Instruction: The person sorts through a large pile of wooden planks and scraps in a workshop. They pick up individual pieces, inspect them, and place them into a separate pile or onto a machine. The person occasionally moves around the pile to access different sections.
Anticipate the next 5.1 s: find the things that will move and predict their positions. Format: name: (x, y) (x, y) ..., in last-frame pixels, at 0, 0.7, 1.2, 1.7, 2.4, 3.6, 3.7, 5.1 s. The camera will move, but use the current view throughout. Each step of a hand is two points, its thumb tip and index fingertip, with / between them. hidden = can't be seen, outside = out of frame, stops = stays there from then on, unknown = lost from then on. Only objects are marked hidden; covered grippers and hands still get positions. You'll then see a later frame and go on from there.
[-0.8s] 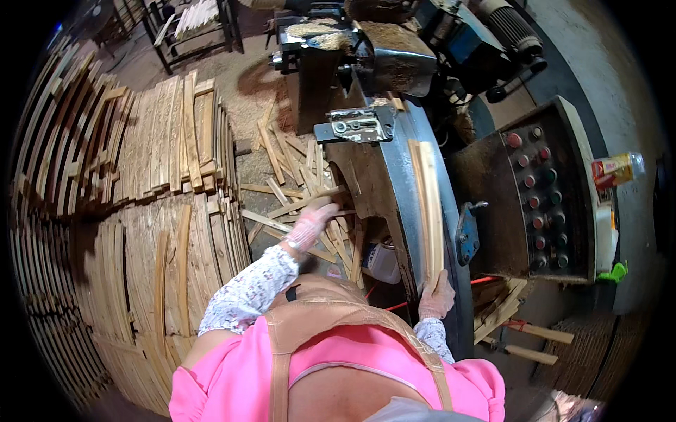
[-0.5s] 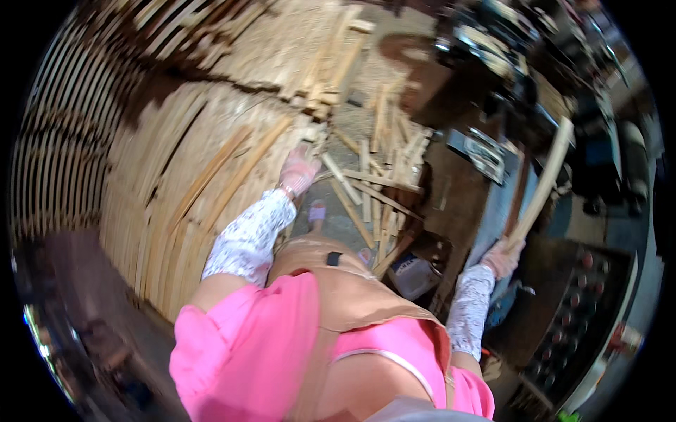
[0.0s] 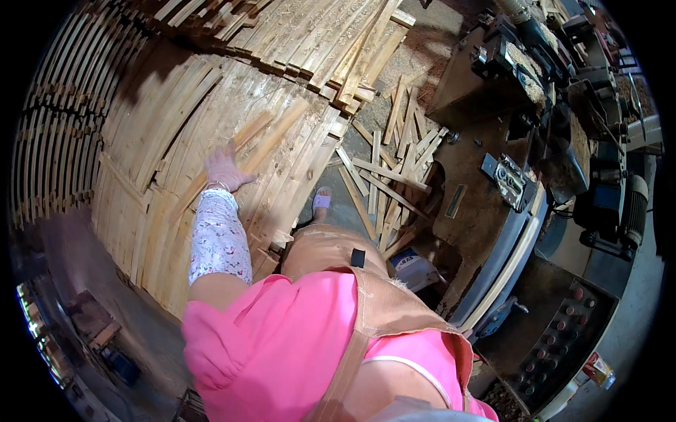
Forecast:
pale wooden slat: (509, 270) (526, 223) (552, 210) hidden hidden hidden hidden hidden
orange-brown wooden slat: (214, 167) (304, 161) (481, 157) (496, 262) (530, 195) hidden hidden hidden
golden wooden slat: (260, 152) (308, 156) (500, 169) (515, 268) (487, 298) (534, 203) (534, 203) hidden
pair of pale wood scraps: (362, 172) (362, 172) (362, 172) (362, 172) (362, 172) (362, 172) (362, 172) (377, 150)
left hand: (250, 182)/(226, 149) (288, 177)/(284, 159) (501, 168)/(500, 162) (427, 218)/(423, 211) (261, 149)/(250, 146) (360, 219)/(356, 217) (362, 214)/(358, 210) (382, 177)/(373, 169)
right hand: (471, 321)/(477, 326) (506, 258)/(511, 260) (444, 258)/(470, 238) (466, 317)/(479, 314) (444, 346)/(456, 345) (493, 231)/(501, 226) (463, 232)/(472, 224) (402, 190)/(405, 180)

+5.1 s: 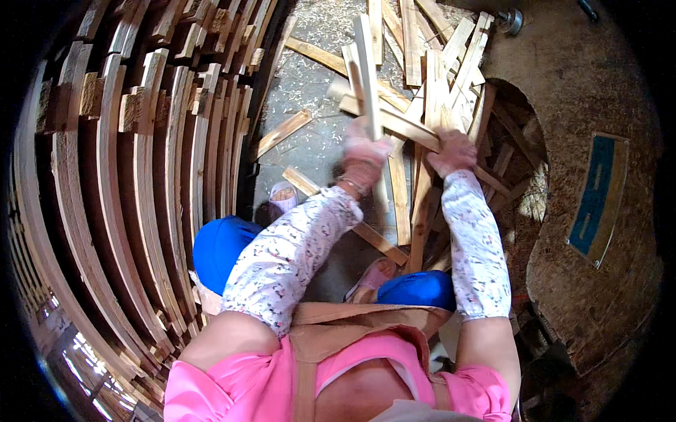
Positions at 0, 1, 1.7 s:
pair of pale wood scraps: (364, 79) (376, 129) (376, 129)
orange-tan wood scrap: (344, 215) (344, 215) (478, 105)
short wood scrap: (281, 133) (402, 88) (396, 81)
left hand: (387, 134)/(367, 119) (362, 140)/(358, 133) (381, 108)/(366, 102)
right hand: (437, 154)/(440, 132) (446, 249)/(462, 253) (466, 121)/(490, 104)

